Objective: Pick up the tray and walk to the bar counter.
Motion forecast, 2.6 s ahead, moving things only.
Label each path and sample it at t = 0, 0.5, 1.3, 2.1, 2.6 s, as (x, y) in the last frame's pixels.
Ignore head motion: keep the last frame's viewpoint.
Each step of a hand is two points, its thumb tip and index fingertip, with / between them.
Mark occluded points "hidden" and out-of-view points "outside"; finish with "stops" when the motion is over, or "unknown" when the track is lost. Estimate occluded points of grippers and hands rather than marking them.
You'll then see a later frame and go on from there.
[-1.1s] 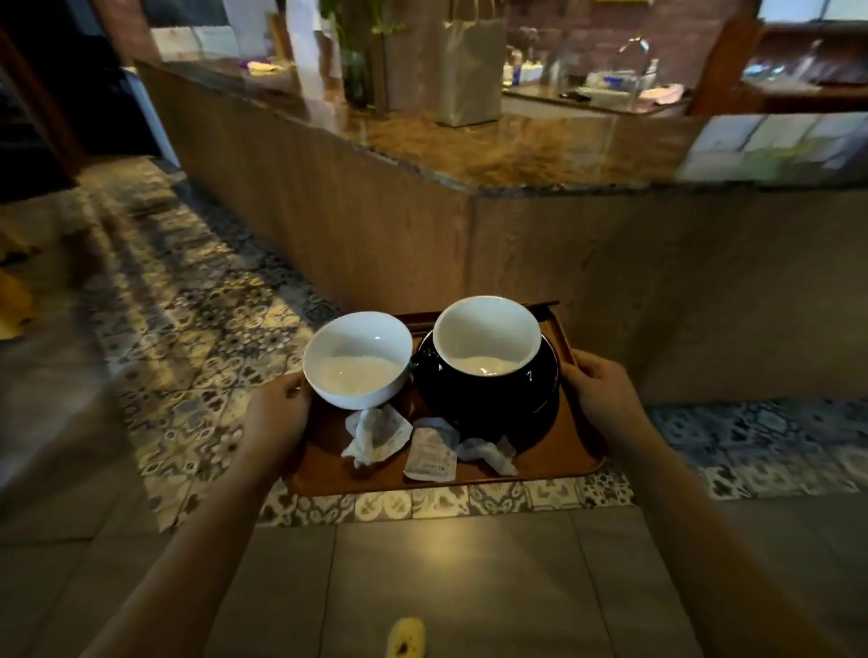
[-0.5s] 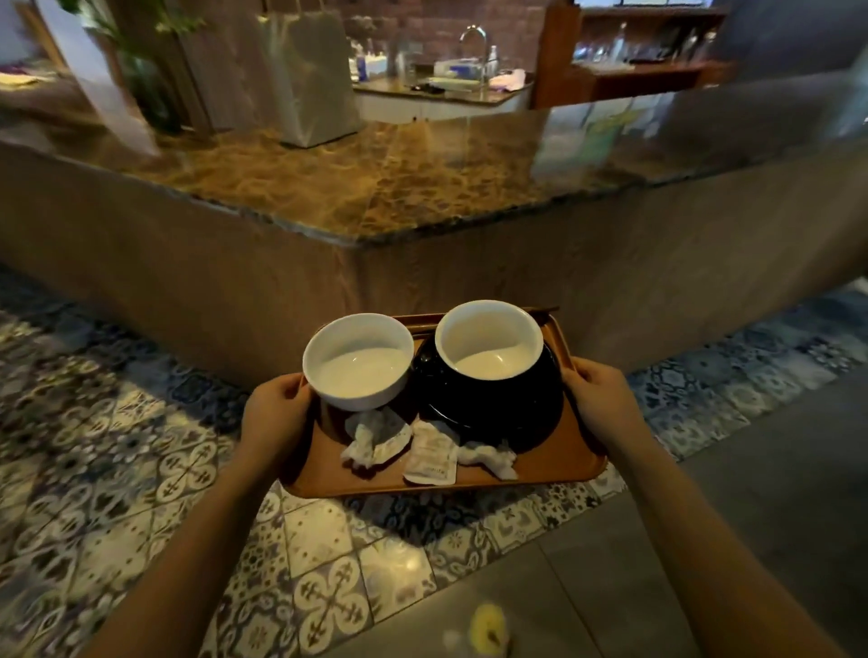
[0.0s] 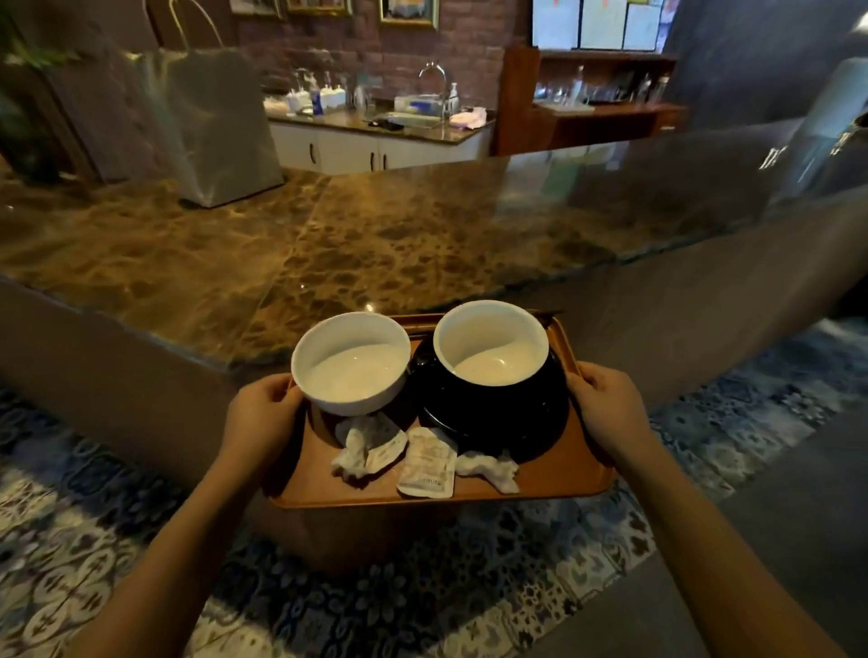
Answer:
brown tray with dishes and napkins: (437, 412) (460, 281) (451, 204) (447, 194) (447, 196)
left hand: (304, 379)/(319, 381) (363, 249)/(369, 257) (382, 187)/(382, 195) (387, 187)/(385, 200) (390, 190)/(389, 200)
right hand: (562, 368)/(571, 404) (557, 248)/(557, 274) (510, 179)/(507, 197) (485, 168)/(487, 181) (486, 172)/(488, 178)

